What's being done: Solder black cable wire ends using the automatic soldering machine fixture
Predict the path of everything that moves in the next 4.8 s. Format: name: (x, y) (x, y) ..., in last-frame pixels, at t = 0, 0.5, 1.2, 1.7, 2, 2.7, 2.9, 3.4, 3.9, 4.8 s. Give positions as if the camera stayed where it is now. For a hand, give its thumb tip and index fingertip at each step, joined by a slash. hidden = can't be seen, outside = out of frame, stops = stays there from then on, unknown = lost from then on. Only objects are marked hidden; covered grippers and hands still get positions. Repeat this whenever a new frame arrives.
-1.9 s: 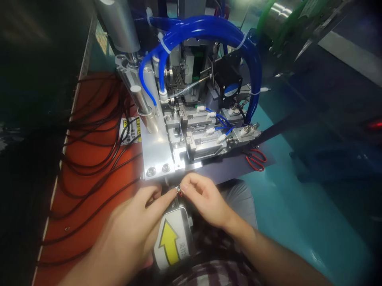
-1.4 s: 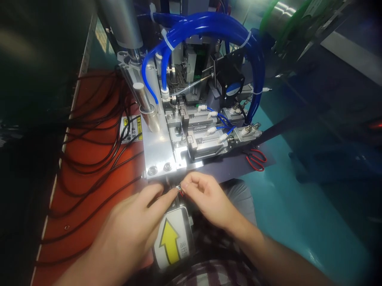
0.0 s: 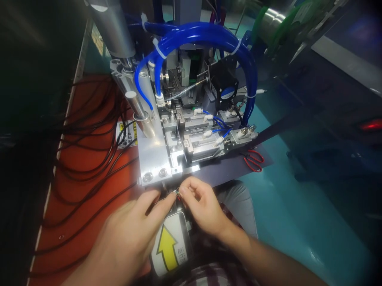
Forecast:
left hand: (149, 216)/(171, 196) (154, 213)/(169, 196) (149, 217)/(168, 198) (149, 217)/(168, 198) (150, 218)/(167, 199) (151, 217)/(167, 199) (151, 216)/(168, 198) (150, 216)/(170, 195) (146, 214)/(163, 198) (139, 214)/(165, 198)
right hand: (179, 188)/(186, 200) (186, 182)/(185, 196) (181, 186)/(184, 195) (178, 188)/(181, 197) (183, 186)/(186, 195) (181, 193)/(183, 200) (181, 193)/(184, 199) (178, 187)/(183, 197) (176, 188)/(184, 197) (173, 187)/(184, 197)

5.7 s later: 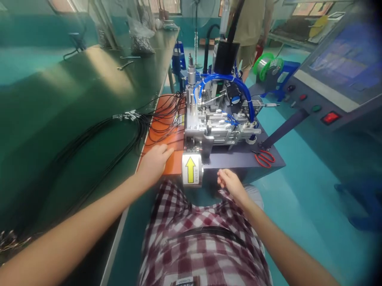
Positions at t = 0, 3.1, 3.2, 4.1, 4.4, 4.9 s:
black cable with stripped wire ends: hidden (167, 161) (177, 157) (198, 149) (195, 149) (195, 147)
left hand: (172, 159)/(172, 151) (159, 162)/(159, 164) (169, 160)/(177, 156) (198, 147)/(195, 156) (197, 147)/(194, 156) (196, 144)/(193, 153)

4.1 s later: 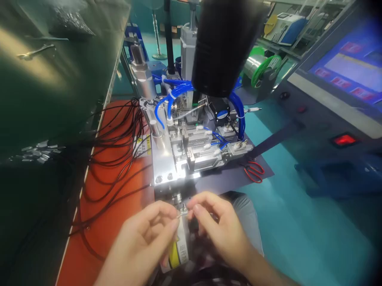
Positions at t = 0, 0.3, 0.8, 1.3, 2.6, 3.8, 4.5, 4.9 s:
black cable with stripped wire ends: (181, 214) (177, 216) (176, 214) (175, 214) (179, 221) stops
left hand: (183, 220)/(179, 224) (181, 218)/(176, 223) (178, 215)/(175, 220) (178, 213)/(174, 218) (180, 221)/(176, 232) (186, 229)/(177, 228) (182, 223)/(177, 228) (180, 220)/(174, 226)
right hand: (191, 208)/(186, 213) (182, 215)/(183, 221) (180, 217)/(181, 219) (178, 221)/(179, 232) (184, 216)/(186, 223) (187, 225)/(188, 234) (188, 222)/(189, 229) (187, 228)/(187, 235)

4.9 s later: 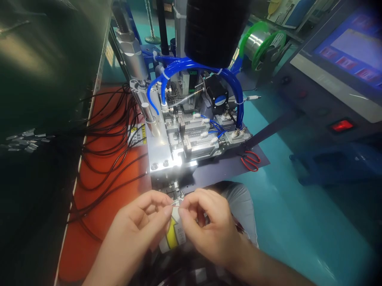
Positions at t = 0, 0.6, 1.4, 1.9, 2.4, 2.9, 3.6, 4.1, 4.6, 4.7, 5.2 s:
black cable with stripped wire ends: (176, 205) (178, 207) (178, 215) (180, 214) (173, 202) (170, 203) stops
left hand: (176, 205)/(171, 211) (178, 207)/(174, 214) (178, 215)/(174, 223) (182, 217)/(179, 226) (174, 200)/(169, 220) (171, 201)/(168, 213) (177, 204)/(171, 215) (172, 202)/(169, 215) (174, 203)/(168, 218) stops
right hand: (184, 212)/(184, 218) (180, 210)/(183, 212) (180, 219)/(190, 219) (177, 215)/(185, 215) (180, 199)/(177, 202) (174, 203)/(176, 207) (175, 203)/(176, 207) (173, 203)/(176, 205) (170, 204)/(176, 206) (169, 205)/(177, 206) (173, 202)/(175, 204)

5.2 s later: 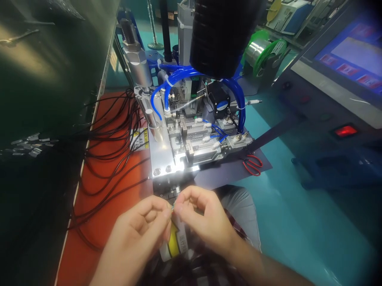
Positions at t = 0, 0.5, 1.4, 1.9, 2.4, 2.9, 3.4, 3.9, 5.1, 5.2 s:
black cable with stripped wire ends: (173, 209) (173, 210) (174, 206) (179, 191) stops
left hand: (176, 207)/(170, 225) (177, 207)/(170, 225) (178, 207)/(172, 216) (159, 207)/(175, 195) (153, 210)/(173, 192) stops
right hand: (175, 209)/(178, 211) (173, 209)/(179, 213) (176, 203)/(183, 214) (181, 186)/(186, 195) (182, 185)/(186, 194) (182, 186)/(186, 195) (182, 185)/(187, 194) (185, 186)/(187, 194) (183, 186)/(185, 192) (183, 186)/(185, 192)

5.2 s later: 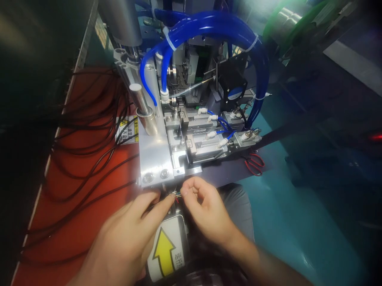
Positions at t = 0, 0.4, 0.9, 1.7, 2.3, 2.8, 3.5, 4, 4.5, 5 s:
left hand: (144, 219)/(169, 198) (143, 218)/(168, 198) (151, 215)/(170, 199) (148, 217)/(169, 198) stops

